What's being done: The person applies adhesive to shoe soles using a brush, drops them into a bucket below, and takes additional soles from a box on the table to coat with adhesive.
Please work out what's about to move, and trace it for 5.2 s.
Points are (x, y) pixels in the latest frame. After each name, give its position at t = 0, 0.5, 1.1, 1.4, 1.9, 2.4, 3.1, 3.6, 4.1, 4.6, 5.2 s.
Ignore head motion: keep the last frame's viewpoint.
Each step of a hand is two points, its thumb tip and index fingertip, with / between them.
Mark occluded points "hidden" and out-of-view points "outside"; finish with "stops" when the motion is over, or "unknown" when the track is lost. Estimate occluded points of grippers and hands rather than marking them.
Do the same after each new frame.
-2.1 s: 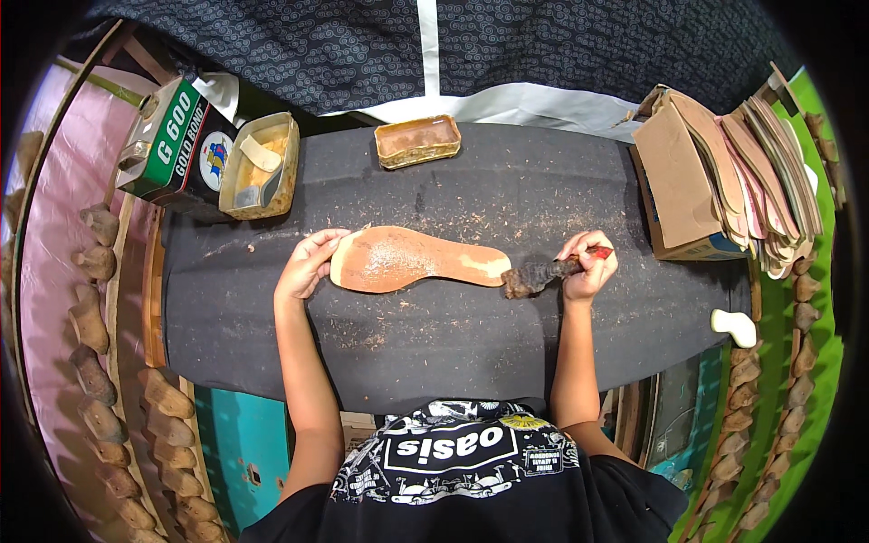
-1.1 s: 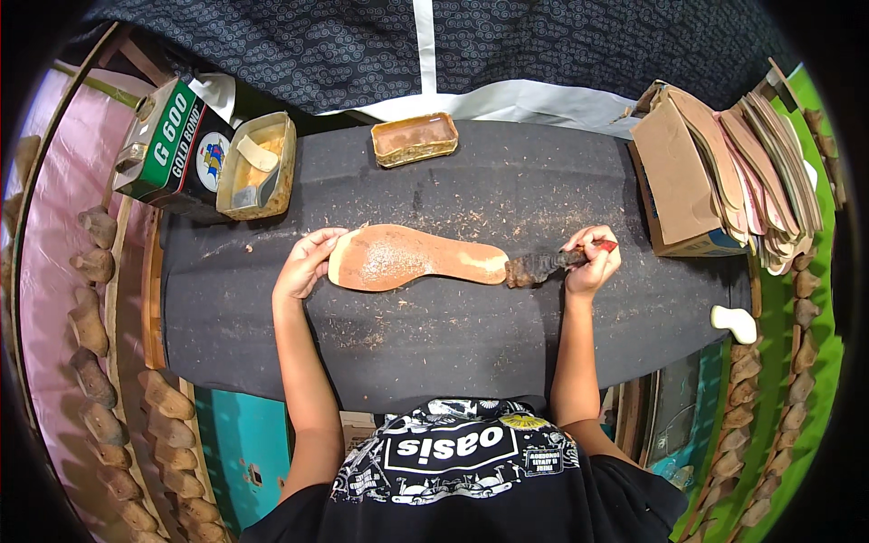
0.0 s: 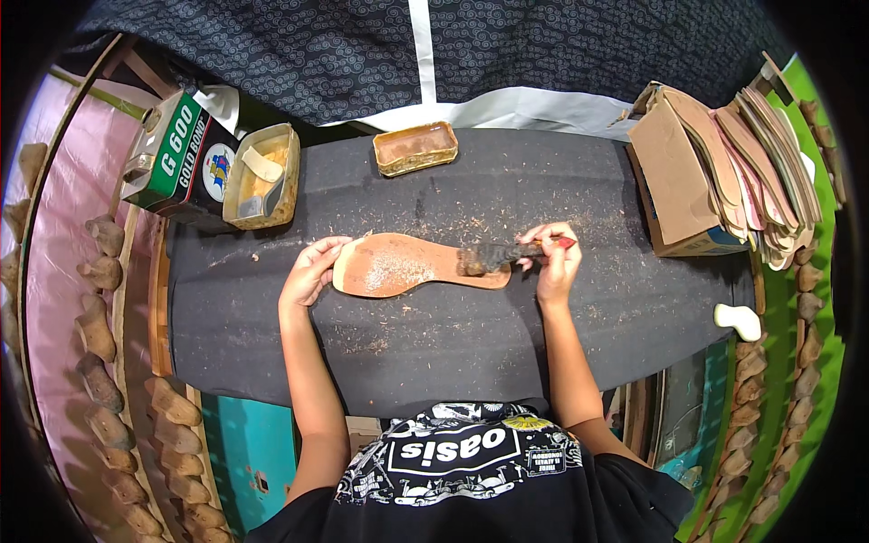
glue brush with red handle tip: (508, 254) (498, 253) (519, 251) (544, 250) (547, 252) (540, 259) (556, 255) (554, 258) (554, 249) (556, 251) (553, 242)
right hand: (549, 234)/(544, 239) (547, 234)/(541, 238) (566, 234)/(559, 238) (585, 232)/(580, 235) (586, 235)/(580, 236) (583, 242)/(577, 242) (590, 239)/(585, 242) (598, 242)/(590, 243) (594, 235)/(587, 237) stops

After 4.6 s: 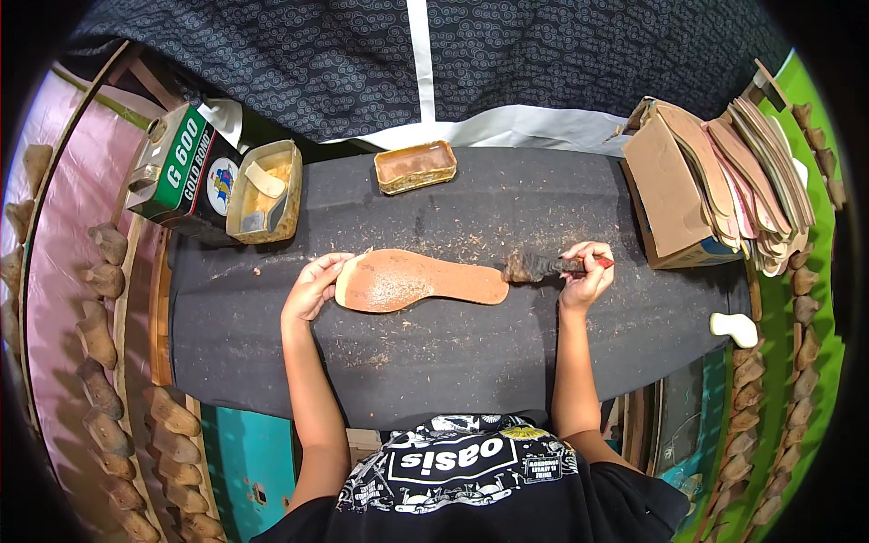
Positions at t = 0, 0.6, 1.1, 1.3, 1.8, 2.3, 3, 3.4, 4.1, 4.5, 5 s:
tan shoe sole with pale toe edge: (417, 278) (416, 278) (415, 277) (416, 279) (416, 278) (409, 273) (406, 289) (387, 292) (295, 486) outside outside
glue brush with red handle tip: (551, 266) (548, 257) (547, 264) (548, 263) (545, 250) (472, 161) (451, 162) (442, 159) stops
left hand: (341, 263)/(352, 258) (341, 263)/(352, 257) (340, 264)/(351, 256) (341, 264)/(351, 257) (342, 263)/(353, 258) (339, 260)/(348, 252) (341, 262)/(348, 254) (329, 265)/(336, 255) (242, 466)/(243, 453) outside outside
right hand: (591, 251)/(585, 253) (591, 247)/(586, 248) (588, 248)/(583, 249) (591, 250)/(586, 251) (587, 242)/(582, 240) (505, 155)/(500, 153) (490, 157)/(497, 150) (432, 313)/(439, 228) (331, 479)/(288, 422) outside/(323, 535) (373, 508)/(366, 484)

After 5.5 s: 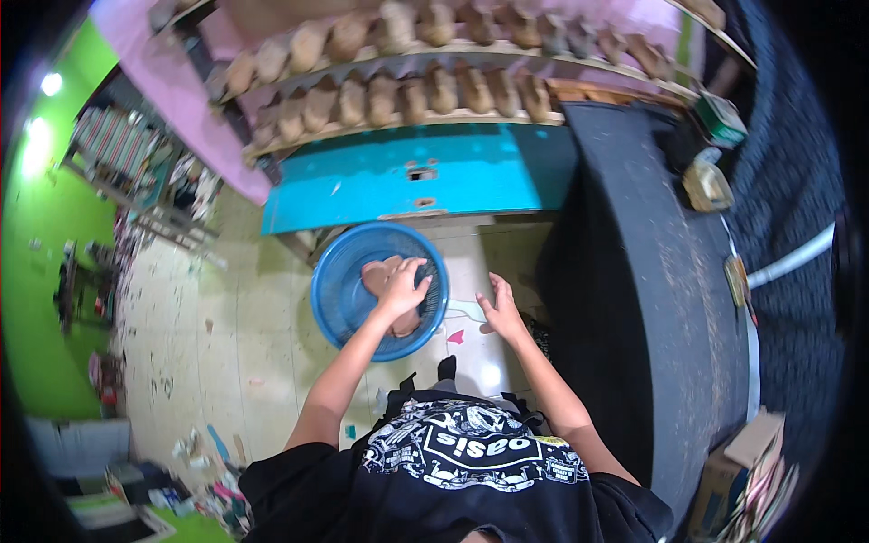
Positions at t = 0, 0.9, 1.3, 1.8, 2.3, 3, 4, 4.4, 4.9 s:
tan shoe sole with pen marks: (770, 454) (770, 454) (770, 454) (773, 455) (776, 456) (795, 403) (695, 304) stops
left hand: (428, 278)/(423, 260) (728, 429)/(740, 416) (768, 441)/(769, 426) (777, 430)/(768, 426) (783, 422)/(769, 430) (786, 372)/(785, 388) (695, 266)/(702, 296) (686, 251)/(692, 236) (668, 290)/(695, 250)
right hand: (479, 296)/(494, 276) (729, 462)/(737, 461) (750, 480)/(759, 487) (754, 459)/(762, 476) (760, 459)/(768, 475) (758, 430)/(774, 445) (707, 366)/(724, 352) (741, 322)/(747, 331) (750, 314)/(748, 312)

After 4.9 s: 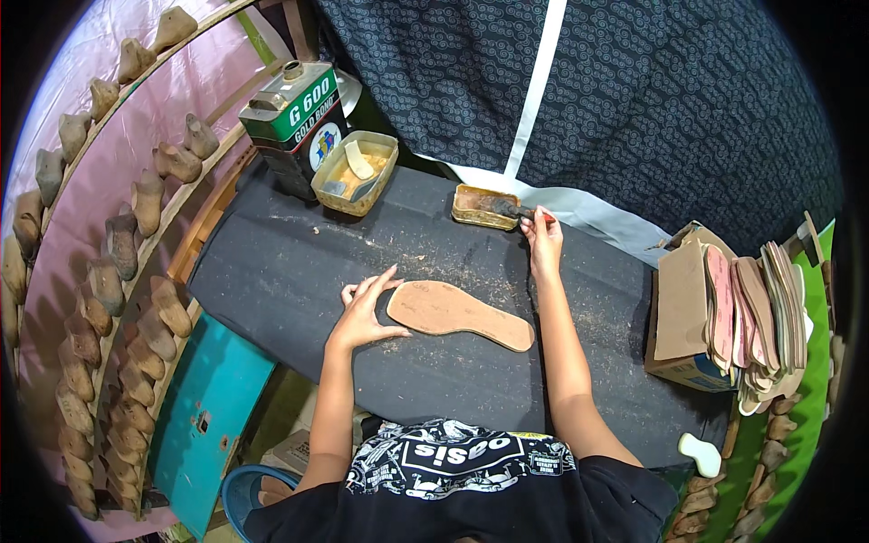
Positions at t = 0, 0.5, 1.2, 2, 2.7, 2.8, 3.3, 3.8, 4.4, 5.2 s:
glue brush with red handle tip: (517, 210) (522, 202) (526, 214) (483, 339) (518, 343) (510, 343) (507, 345) (459, 338) (505, 331) (518, 325)
tan shoe sole with pen marks: (455, 312) (455, 314) (456, 313) (451, 336) (457, 334) stops
left hand: (407, 341)/(393, 269) (407, 334)/(394, 268) (388, 299)/(398, 285) (398, 328)/(413, 318) (397, 321)/(412, 318) stops
right hand: (540, 210)/(537, 207) (543, 207)/(539, 196) (556, 219)/(553, 209) (547, 323)/(533, 319) (573, 328)/(562, 325) (574, 328)/(561, 323) (565, 325)/(552, 323) (514, 321)/(500, 320) (577, 311)/(554, 309) (582, 307)/(565, 310)

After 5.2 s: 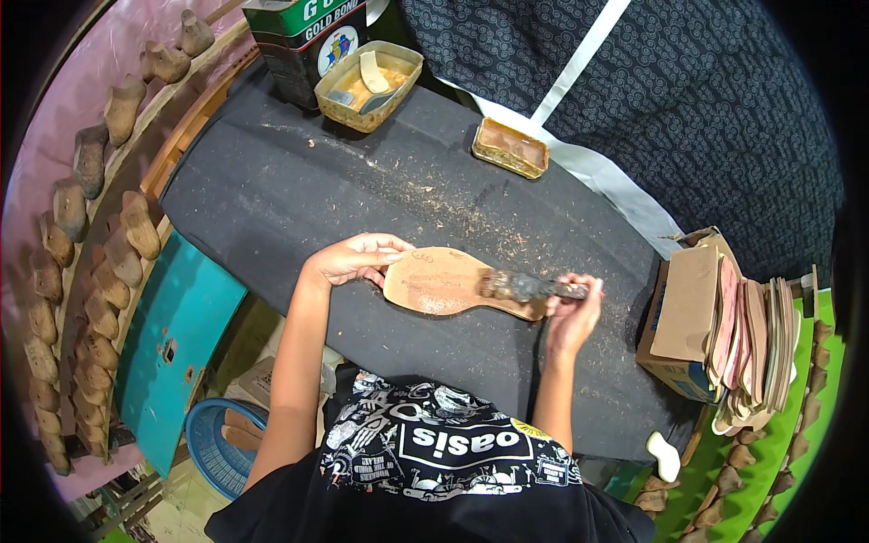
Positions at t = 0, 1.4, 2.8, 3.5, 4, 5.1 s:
glue brush with red handle tip: (534, 288) (539, 266) (521, 269) (576, 235) (555, 137) (563, 176)
tan shoe sole with pen marks: (460, 282) (457, 288) (453, 286) (448, 256) (446, 234) (442, 237)
left hand: (397, 255)/(412, 254) (392, 262)/(405, 262) (392, 255)/(403, 257) (379, 217)/(390, 210) (373, 209)/(384, 200) (369, 209)/(383, 205)
right hand: (601, 283)/(580, 280) (579, 243)/(570, 250) (562, 245)/(553, 253) (618, 245)/(608, 240) (577, 122)/(576, 123) (608, 186)/(596, 187)

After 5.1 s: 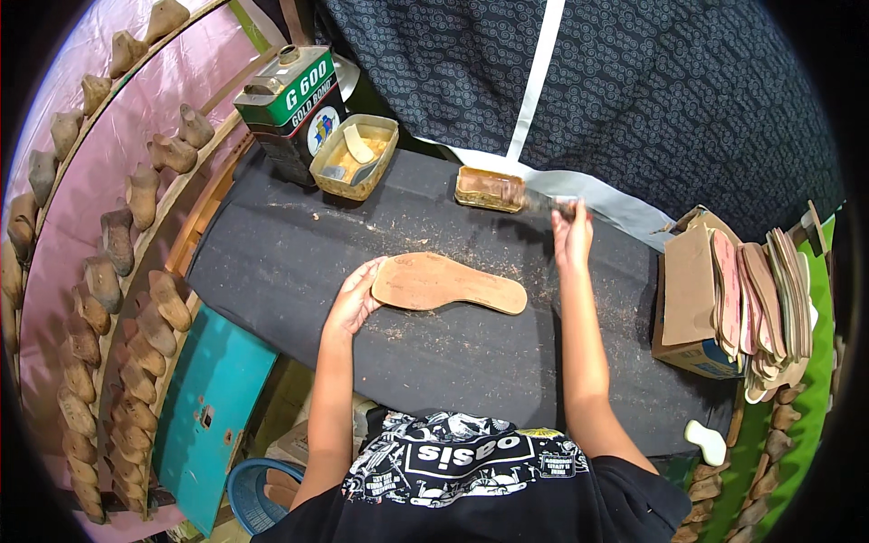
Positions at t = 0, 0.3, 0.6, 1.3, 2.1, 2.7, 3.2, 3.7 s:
glue brush with red handle tip: (542, 202) (528, 278) (523, 288) (523, 290) (532, 297) (515, 292) (547, 300) (553, 301)
right hand: (584, 200)/(574, 204) (577, 267)/(560, 270) (568, 274)/(558, 277) (566, 276)/(554, 279) (574, 278)/(564, 285) (559, 278)/(546, 283) (599, 281)/(585, 289) (600, 283)/(586, 291)

